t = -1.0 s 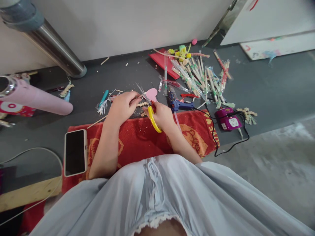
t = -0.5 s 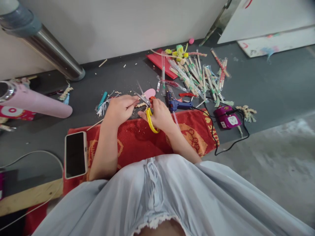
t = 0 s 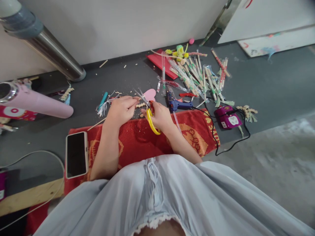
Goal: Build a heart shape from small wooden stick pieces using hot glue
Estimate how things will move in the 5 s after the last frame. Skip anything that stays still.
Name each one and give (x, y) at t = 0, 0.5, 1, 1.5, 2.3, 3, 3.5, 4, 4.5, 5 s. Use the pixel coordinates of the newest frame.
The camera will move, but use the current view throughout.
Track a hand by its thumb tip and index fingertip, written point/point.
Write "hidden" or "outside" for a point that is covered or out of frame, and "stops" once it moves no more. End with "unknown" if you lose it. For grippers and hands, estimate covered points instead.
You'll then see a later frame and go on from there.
left hand: (136, 102)/(139, 106) (136, 102)/(138, 106) (135, 102)/(135, 109) (137, 100)/(137, 108) (138, 101)/(139, 108) (135, 101)/(131, 110) (135, 102)/(133, 110) (139, 102)/(137, 110) (138, 102)/(135, 110) (136, 102)/(133, 110)

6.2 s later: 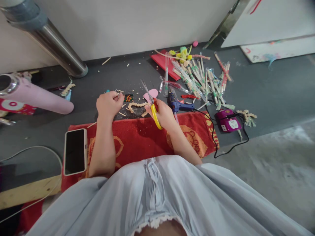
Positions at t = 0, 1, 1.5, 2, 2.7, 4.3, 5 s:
red and yellow scissors: (153, 104) (148, 108) (141, 100) (139, 81) (134, 77) stops
wooden chopstick: (119, 96) (96, 99) hidden hidden hidden (88, 110) (88, 110)
left hand: (121, 95)/(115, 103) (98, 104)/(98, 99) (98, 103)/(99, 97) (100, 99)/(104, 96) (100, 99)/(105, 97) (119, 97)/(125, 96) (118, 97)/(124, 97)
right hand: (145, 105)/(153, 109) (146, 113)/(152, 108) (145, 103)/(150, 99) (142, 83)/(147, 80) (141, 81)/(140, 75) (175, 116)/(174, 113) (160, 72)/(158, 72)

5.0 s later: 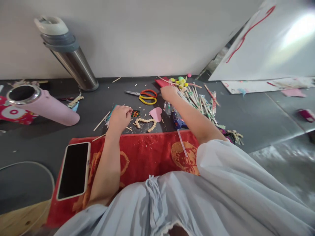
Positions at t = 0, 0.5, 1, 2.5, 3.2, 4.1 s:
left hand: (128, 112)/(133, 112) (125, 112)/(130, 112) (120, 111)/(124, 109) (122, 119)/(125, 120) (126, 119)/(127, 120) (125, 114)/(123, 108)

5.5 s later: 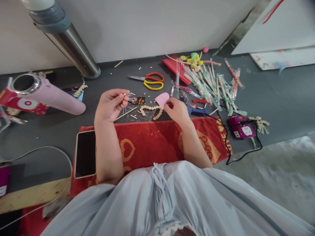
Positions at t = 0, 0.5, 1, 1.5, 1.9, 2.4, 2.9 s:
blue hot glue gun: (190, 108) (190, 108) (190, 108) (190, 108) (190, 107) (199, 109) (195, 120)
small wooden stick piece: (125, 95) (152, 104) (158, 103) (156, 101) (155, 100) (152, 98) (169, 100)
left hand: (127, 93)/(126, 93) (154, 105)/(151, 103) (160, 106)/(158, 101) (159, 103)/(155, 101) (158, 103)/(154, 100) (154, 100)/(150, 98) (171, 101)/(164, 101)
right hand: (165, 105)/(165, 107) (170, 107)/(169, 107) (180, 100)/(179, 107) (201, 113)/(198, 106) (196, 113)/(192, 105) (199, 116)/(196, 108) (197, 125)/(192, 116)

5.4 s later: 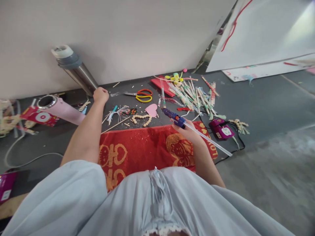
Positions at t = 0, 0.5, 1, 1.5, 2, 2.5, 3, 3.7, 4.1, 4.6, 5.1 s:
blue hot glue gun: (176, 119) (167, 111) (157, 105) (154, 107) (154, 109) (152, 107) (151, 113) (149, 115) stops
small wooden stick piece: hidden hidden (132, 107) (135, 108) (135, 109) stops
left hand: (107, 94)/(107, 93) (125, 96)/(125, 95) (133, 107)/(131, 106) (134, 109)/(133, 110) (136, 108)/(134, 110) (138, 109)/(137, 110) (141, 108)/(138, 111) (141, 108)/(137, 113) (139, 107)/(136, 112) stops
right hand: (172, 126)/(171, 122) (163, 117)/(162, 118) (150, 111)/(154, 116) (153, 114)/(152, 119) (154, 116)/(151, 119) (156, 115)/(153, 120) (152, 121)/(151, 127) (151, 123)/(152, 125) (152, 125)/(154, 125) stops

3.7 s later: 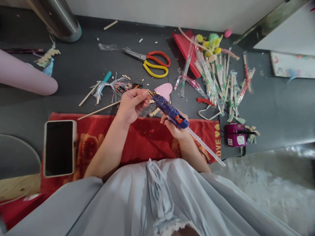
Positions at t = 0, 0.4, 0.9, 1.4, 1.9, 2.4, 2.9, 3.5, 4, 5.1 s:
blue hot glue gun: (170, 111) (169, 113) (170, 113) (170, 113) (172, 112) (185, 108) (177, 118) stops
small wooden stick piece: (148, 92) (146, 91) (146, 92) (145, 92) (146, 91) (135, 84) (138, 86) (138, 87) (139, 87) (143, 89)
left hand: (153, 90)/(145, 97) (150, 89)/(143, 95) (150, 91)/(145, 92) (149, 91)/(143, 91) (150, 91)/(144, 92) (138, 83)/(133, 83) (141, 87)/(137, 85) (140, 87)/(137, 85) (141, 88)/(138, 85) (144, 90)/(141, 88)
right hand: (164, 120)/(163, 119) (164, 121)/(164, 118) (164, 121)/(165, 120) (165, 121)/(164, 117) (166, 120)/(165, 116) (187, 118)/(189, 109) (173, 98)/(170, 100) (151, 91)/(151, 91) (153, 90)/(151, 91) (150, 91)/(151, 92)

